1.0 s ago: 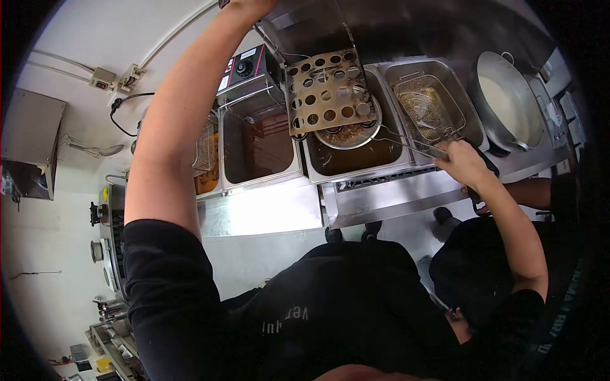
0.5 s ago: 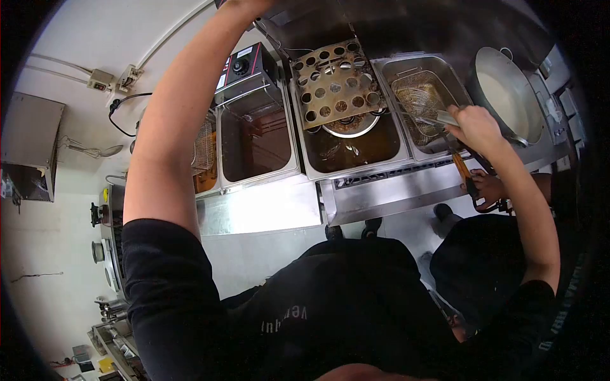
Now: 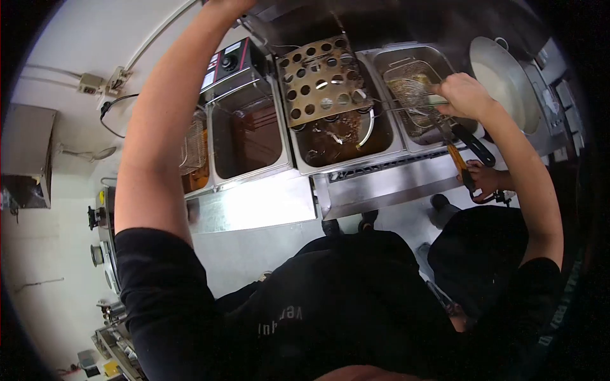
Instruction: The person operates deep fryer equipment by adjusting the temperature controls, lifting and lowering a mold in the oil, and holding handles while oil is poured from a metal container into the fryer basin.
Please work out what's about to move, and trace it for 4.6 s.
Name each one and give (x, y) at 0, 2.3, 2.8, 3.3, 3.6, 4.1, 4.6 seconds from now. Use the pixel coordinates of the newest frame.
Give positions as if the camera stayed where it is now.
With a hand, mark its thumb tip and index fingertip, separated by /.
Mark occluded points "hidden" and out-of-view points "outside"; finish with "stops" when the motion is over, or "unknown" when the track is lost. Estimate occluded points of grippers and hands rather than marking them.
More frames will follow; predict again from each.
round mesh strainer: (347, 124) hidden hidden (339, 137) (337, 127) (341, 121) (343, 121)

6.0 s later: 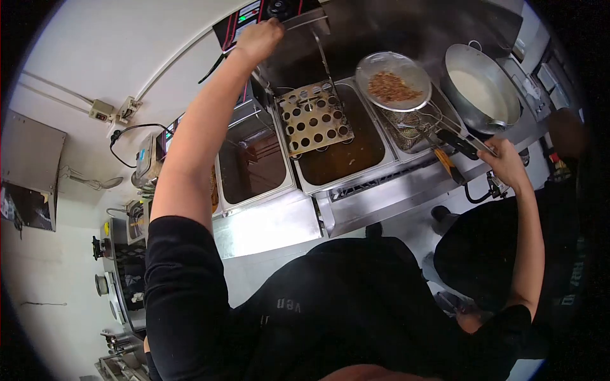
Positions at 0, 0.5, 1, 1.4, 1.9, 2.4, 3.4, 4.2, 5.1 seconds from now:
round mesh strainer: (394, 82) (412, 95) (411, 93) (408, 91) (402, 91) (411, 63) (411, 98) (410, 97) (407, 72)
fryer control head with heating element and perforated plate: (272, 19) (296, 42) (299, 52) (301, 56) stops
wire fry basket with black handle: (410, 122) (410, 122) (410, 122) (410, 122) (410, 122) (410, 122) (410, 122) (419, 130) (420, 113)
rectangular steel pan: (417, 114) (417, 114) (417, 114) (417, 114) (417, 114) (417, 114) (417, 114) (417, 114) (433, 120)
left hand: (270, 37)/(275, 32) (303, 64)/(303, 60) (307, 72)/(305, 69) (308, 72)/(307, 69) (310, 80)/(309, 77) (359, 142)/(356, 135) (424, 170)/(425, 171) (429, 152)/(432, 167) (414, 152)/(419, 150)
right hand: (481, 155)/(485, 151) (482, 167)/(486, 167) (483, 168)/(486, 167) (478, 165)/(476, 164) (470, 170)/(473, 170) (458, 172)/(458, 171) (474, 138)/(474, 140) (434, 163)/(426, 167) (445, 135)/(446, 151)

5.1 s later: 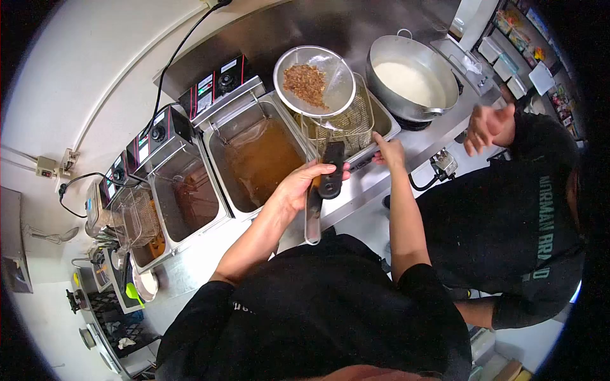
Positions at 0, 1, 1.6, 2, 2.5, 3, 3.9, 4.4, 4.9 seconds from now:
round mesh strainer: (315, 82) (210, 107) (177, 140) (177, 146) (184, 148) (182, 155) (181, 158) stops
wire fry basket with black handle: (335, 122) (234, 164) (200, 200) (181, 214) (146, 232) (131, 241) (136, 241) stops
rectangular steel pan: (357, 122) (341, 109) (336, 93) (350, 70) (302, 39) (256, 60) (226, 63) (207, 73) (188, 85)
left hand: (332, 166)/(340, 161) (227, 234)/(242, 206) (208, 254)/(221, 227) (209, 250)/(221, 227) (216, 235)/(237, 219) (217, 231)/(239, 221) (220, 228)/(241, 218) stops
right hand: (374, 134)/(378, 149) (374, 117)/(378, 119) (386, 91)/(388, 87) (414, 50)/(417, 44) outside outside outside (175, 3)/outside (150, 30)/(159, 11)

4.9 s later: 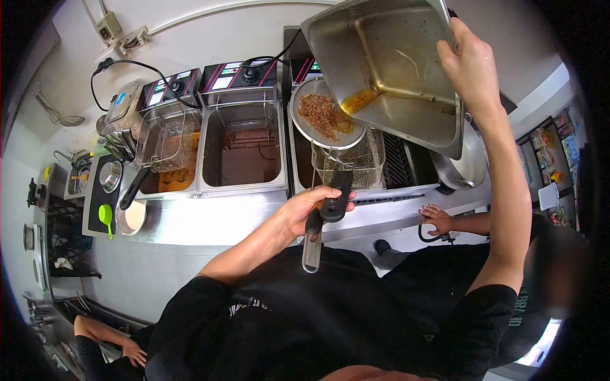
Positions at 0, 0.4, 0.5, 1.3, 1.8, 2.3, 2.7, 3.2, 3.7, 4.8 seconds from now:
round mesh strainer: (327, 114) (328, 117) (328, 117) (332, 118) (333, 121) (337, 122) stops
wire fry basket with black handle: (348, 158) (350, 158) (350, 159) (352, 159) (353, 161) (356, 161) (359, 161) (361, 163) stops
rectangular steel pan: (387, 71) (378, 71) (375, 69) (373, 69) (376, 72) (381, 71) (381, 70) (390, 72) (396, 80) (408, 87)
right hand: (443, 40)/(451, 37) (433, 44)/(444, 40) (430, 47)/(441, 42) (428, 54)/(440, 53) (429, 60)/(440, 54) (439, 61)/(453, 58) (438, 63)/(451, 57) (448, 70)/(461, 65) (458, 75)/(471, 72) (479, 83)/(490, 85)

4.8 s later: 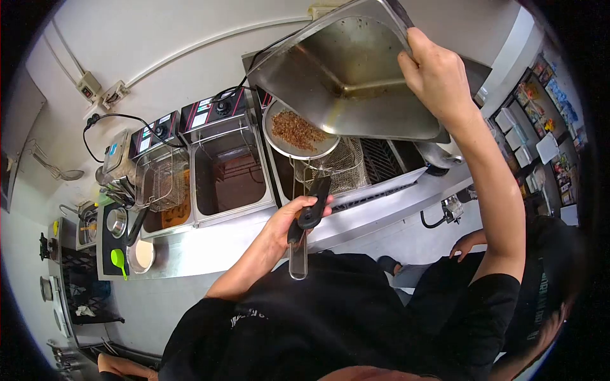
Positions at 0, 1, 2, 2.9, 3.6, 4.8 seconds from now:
round mesh strainer: (300, 132) (307, 124) (311, 123) (307, 125) (309, 126) (309, 113)
wire fry basket with black handle: (331, 166) (333, 158) (339, 158) (333, 160) (334, 159) (336, 149)
rectangular steel pan: (351, 81) (416, 113) (385, 135) (383, 145) stops
right hand: (404, 51)/(415, 48) (458, 132)/(461, 130) (415, 155)/(418, 157) (374, 189)/(377, 208) (319, 198)/(308, 202) (330, 189)/(318, 186)

